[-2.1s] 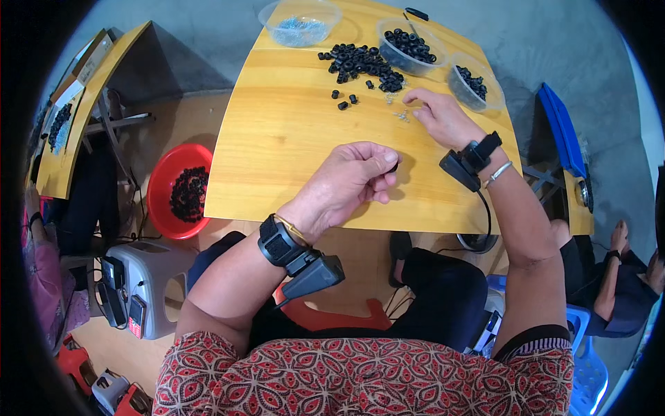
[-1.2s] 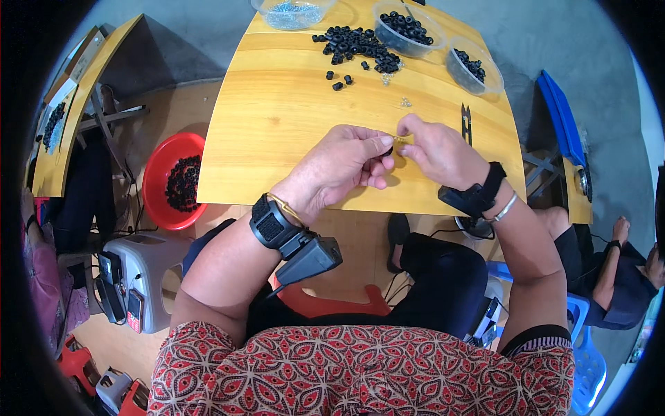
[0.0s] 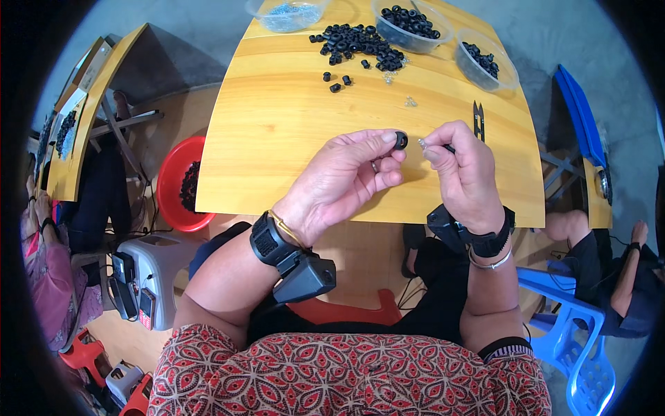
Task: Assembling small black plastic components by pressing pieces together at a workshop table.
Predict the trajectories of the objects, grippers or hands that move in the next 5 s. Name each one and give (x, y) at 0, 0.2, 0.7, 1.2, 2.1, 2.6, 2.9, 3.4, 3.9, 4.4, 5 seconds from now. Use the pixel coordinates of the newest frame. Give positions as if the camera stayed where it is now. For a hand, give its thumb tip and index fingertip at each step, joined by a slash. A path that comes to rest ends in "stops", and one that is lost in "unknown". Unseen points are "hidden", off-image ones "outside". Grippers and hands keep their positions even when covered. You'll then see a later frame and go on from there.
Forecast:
black round plastic cap: (400, 140) (402, 146) (408, 159) (404, 148) (402, 145) (402, 145) (404, 145) (406, 149) (401, 142) stops
small metal spring: (422, 142) (416, 148) (411, 148) (406, 148) hidden hidden hidden hidden hidden hidden hidden
small black plastic plug: (449, 149) (442, 151) hidden hidden (423, 141) (418, 141) (421, 140) (420, 138) (421, 143) (416, 140) (415, 138)
left hand: (386, 133)/(400, 138) (389, 138)/(400, 143) (404, 157)/(410, 156) (393, 143)/(410, 143) (395, 141)/(410, 141) (394, 140)/(407, 139) (392, 140)/(406, 134) (396, 143)/(409, 144) (390, 140)/(403, 134) stops
right hand: (429, 145)/(434, 142) (424, 150)/(428, 147) (419, 161)/(431, 159) (456, 119)/(444, 114) (428, 145)/(416, 126) (416, 149)/(418, 130) (422, 148)/(420, 131) (425, 139)/(418, 129) (421, 143)/(412, 128) (419, 142)/(413, 130) (416, 144)/(412, 138)

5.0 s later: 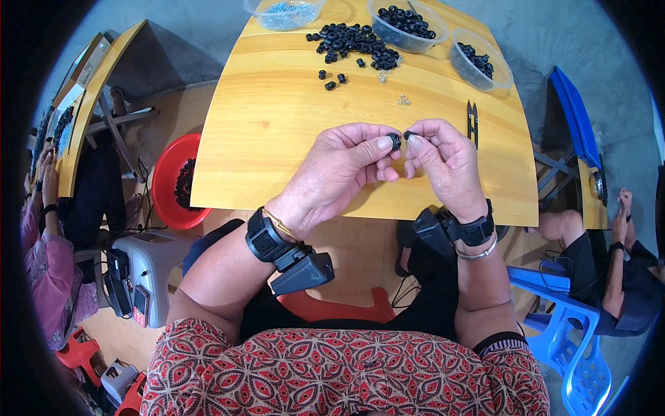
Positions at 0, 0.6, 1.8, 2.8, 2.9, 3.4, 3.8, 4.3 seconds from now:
small black plastic plug: (408, 135) (407, 141) (407, 150) (403, 151) (402, 150) (402, 147) stops
right hand: (409, 141)/(406, 136) (407, 145)/(407, 141) (406, 153)/(413, 153) (406, 151)/(407, 156) stops

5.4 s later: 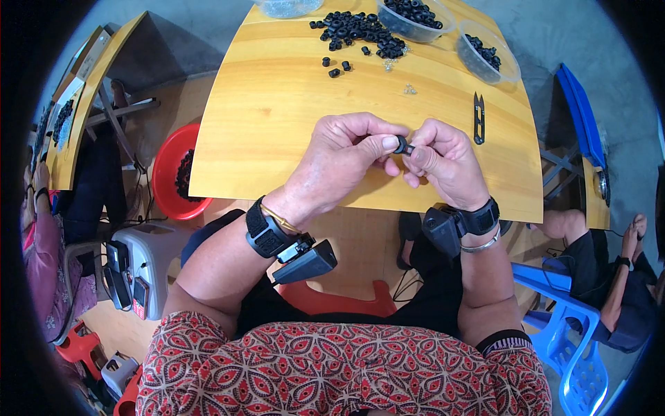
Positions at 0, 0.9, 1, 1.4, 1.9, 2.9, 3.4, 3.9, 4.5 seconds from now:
black round plastic cap: (400, 145) (400, 140) (400, 141) (398, 144) (400, 139) (412, 143) (412, 143) (450, 153) (439, 184)
left hand: (393, 138)/(405, 135) (389, 133)/(396, 129) (391, 135)/(397, 130) (393, 139)/(398, 136) (396, 141)/(403, 132) (404, 143)/(385, 92) (406, 143)/(383, 93) (411, 179)/(388, 71) (475, 211)/(462, 177)
right hand: (411, 150)/(418, 156) (411, 145)/(413, 156) (410, 146)/(413, 154) (404, 150)/(410, 152) (400, 147)/(405, 150) (417, 156)/(385, 127) (431, 156)/(384, 130) (449, 178)/(428, 141) (399, 208)/(410, 166)

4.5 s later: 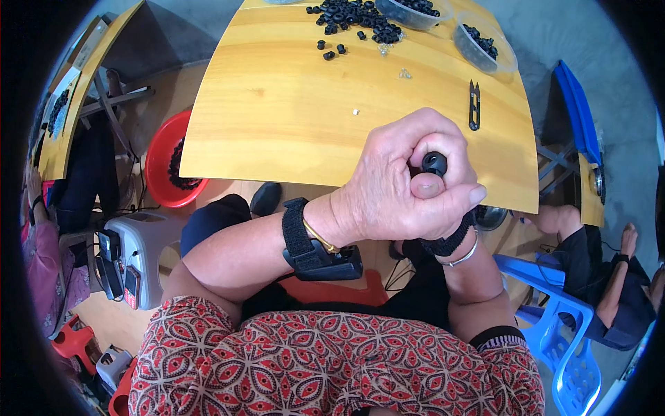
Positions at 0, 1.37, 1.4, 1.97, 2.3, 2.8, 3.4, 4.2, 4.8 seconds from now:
black round plastic cap: (434, 163) (436, 143) (446, 138) (438, 123) (421, 113) (423, 117) (421, 125) hidden hidden
left hand: (471, 190)/(457, 156) (465, 152)/(460, 126) (462, 142)/(458, 120) (423, 104)/(433, 121) (403, 94)/(418, 113) (409, 100)/(422, 116) (406, 108)/(412, 126) (376, 109)/(386, 122) (316, 83)/(332, 89)
right hand: (393, 186)/(405, 146) (429, 148)/(427, 130) (439, 143)/(433, 126) (482, 118)/(420, 93) (451, 108)/(440, 99) (435, 114)/(433, 108) (422, 131)/(424, 107) (406, 51)/(406, 48) outside

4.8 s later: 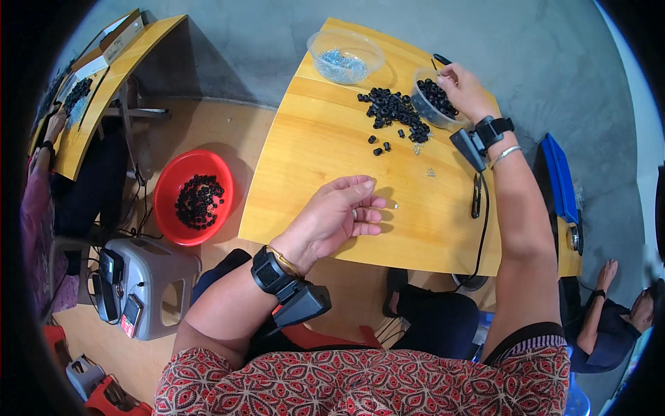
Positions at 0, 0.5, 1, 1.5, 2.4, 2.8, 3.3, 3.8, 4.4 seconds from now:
left hand: (369, 179)/(375, 182) (371, 187)/(381, 191) (372, 189)/(384, 195) (365, 198)/(352, 146) (376, 210)/(348, 146) (353, 205)/(339, 127) (362, 296)/(376, 200) (390, 308)/(406, 228) (382, 334)/(405, 279)
right hand: (433, 79)/(440, 75) (401, 117)/(398, 104) (397, 119)/(395, 108) (359, 163)/(360, 159) (413, 160)/(411, 156) (496, 211)/(493, 204) (511, 303)/(514, 293) (516, 311)/(519, 299) (498, 288)/(488, 282)

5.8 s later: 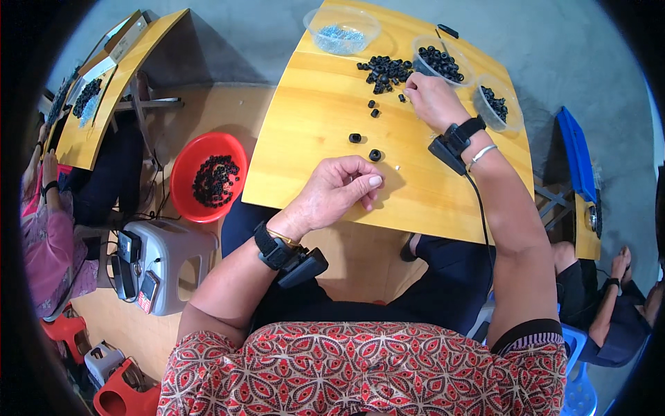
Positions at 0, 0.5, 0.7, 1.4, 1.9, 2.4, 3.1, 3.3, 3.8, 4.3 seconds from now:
black round plastic cap: (375, 155) (375, 155) (375, 155) (379, 155) (384, 179) (383, 184) (389, 178) (387, 178) (387, 182) (387, 185)
small black plastic plug: (402, 98) (424, 125) (432, 136) (436, 147) stops
tangle of small metal springs: (438, 137) (438, 137) (438, 137) (438, 137) (435, 135) (447, 133) (467, 129) (467, 128) (424, 112) hidden
left hand: (377, 178)/(380, 184) (373, 169)/(375, 174) (374, 168)/(375, 170) (379, 160)/(379, 148) (381, 168)/(389, 172) (380, 170)/(387, 176) (380, 171)/(387, 170) (377, 172)/(387, 170) (382, 178)/(391, 176) (385, 181)/(394, 179)
right hand: (409, 89)/(412, 90) (412, 111)/(413, 111) (431, 132)/(429, 130) (447, 139)/(447, 135) (435, 133)/(437, 130) (444, 129)/(445, 127) (459, 136)/(460, 132) (464, 133)/(462, 133) (424, 114)/(431, 115) (441, 107)/(446, 110)

